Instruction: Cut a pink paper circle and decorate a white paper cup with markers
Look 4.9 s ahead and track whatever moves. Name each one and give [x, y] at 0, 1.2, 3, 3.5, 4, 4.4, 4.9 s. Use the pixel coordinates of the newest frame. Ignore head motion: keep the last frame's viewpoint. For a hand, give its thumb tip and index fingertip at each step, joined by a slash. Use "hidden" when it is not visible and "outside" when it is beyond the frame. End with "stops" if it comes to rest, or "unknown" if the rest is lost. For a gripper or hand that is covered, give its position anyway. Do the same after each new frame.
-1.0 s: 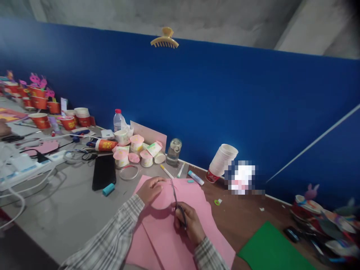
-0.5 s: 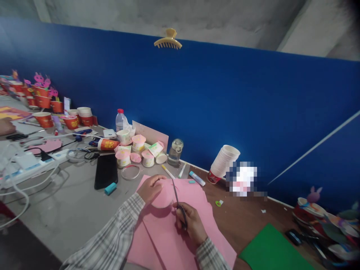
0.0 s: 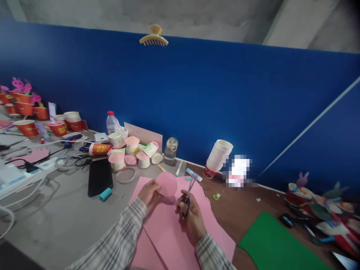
pink paper circle: [166, 184] [156, 175] hidden [177, 209] [174, 228] stops
white marker with yellow end: [163, 170] [163, 170] [167, 162] [198, 184] [187, 207] [197, 209] [204, 217]
yellow marker cap: [160, 167] [160, 167] [162, 156] [195, 169] [172, 192] [178, 208] [183, 215]
left hand: [163, 184]/[159, 184] [156, 174]/[154, 173] unknown
right hand: [180, 202]/[184, 192] [177, 204]/[183, 190] [174, 163]/[173, 160] [204, 191]/[195, 187] [188, 212]/[186, 205] [193, 212]/[191, 205] [188, 215]/[185, 214]

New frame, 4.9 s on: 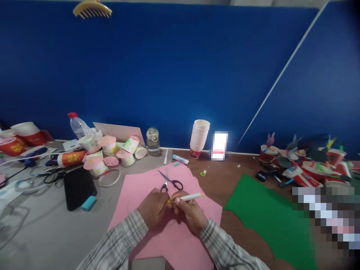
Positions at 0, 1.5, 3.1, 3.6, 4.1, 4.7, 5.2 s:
white marker with yellow end: [187, 197] [189, 191] [187, 188] [188, 186] [210, 177] [188, 185] [178, 197]
yellow marker cap: [170, 201] [174, 195] [175, 194] hidden hidden hidden hidden
left hand: [172, 204]/[170, 207] [170, 198]/[173, 203] [176, 199]/[179, 202] [187, 207]/[195, 203] unknown
right hand: [176, 199]/[173, 199] [181, 190]/[178, 195] [180, 191]/[174, 193] [189, 185]/[182, 198] [212, 172]/[204, 180] [188, 184]/[183, 185] [178, 195]/[179, 203]

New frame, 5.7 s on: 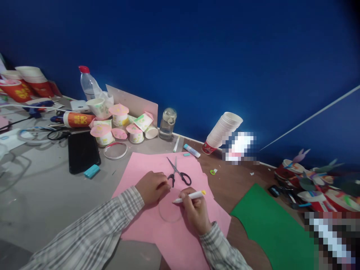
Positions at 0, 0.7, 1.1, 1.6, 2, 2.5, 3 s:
white marker with yellow end: [190, 197] [191, 198] [202, 187] [198, 187] [192, 190] stops
yellow marker cap: hidden hidden [157, 170] [169, 183] [172, 186] [173, 189] [174, 192]
left hand: [170, 186]/[166, 190] [170, 187]/[165, 190] [159, 176]/[165, 167] [170, 185]/[175, 182] [173, 189]/[177, 182] [172, 193]/[178, 179] [173, 195]/[182, 183]
right hand: [181, 193]/[181, 199] [184, 192]/[183, 199] [201, 183]/[195, 183] [196, 185]/[192, 185] [190, 188]/[187, 186] [189, 187]/[186, 186] [189, 186]/[184, 186]

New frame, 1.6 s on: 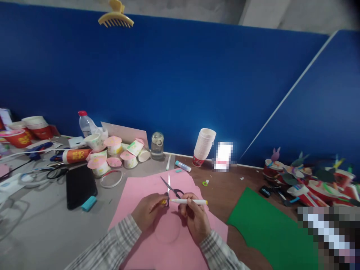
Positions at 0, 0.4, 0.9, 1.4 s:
yellow marker cap: [164, 202] [167, 205] [168, 208] [169, 210]
left hand: [165, 204]/[169, 200] [168, 208]/[172, 200] [168, 212]/[172, 196] [169, 214]/[174, 199]
right hand: [188, 199]/[185, 200] [182, 203]/[180, 202] [182, 202]/[179, 202] [181, 201]/[177, 203]

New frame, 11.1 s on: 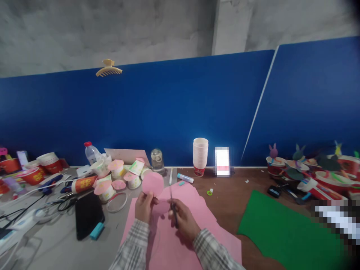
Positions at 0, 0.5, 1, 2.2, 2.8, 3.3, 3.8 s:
pink paper circle: [152, 184] hidden hidden [159, 188] stops
black-handled scissors: [173, 206] [185, 195] [185, 196] [168, 212] stops
right hand: [170, 211]/[169, 201] [176, 200]/[181, 191] [177, 201]/[179, 192] [166, 221]/[162, 212] stops

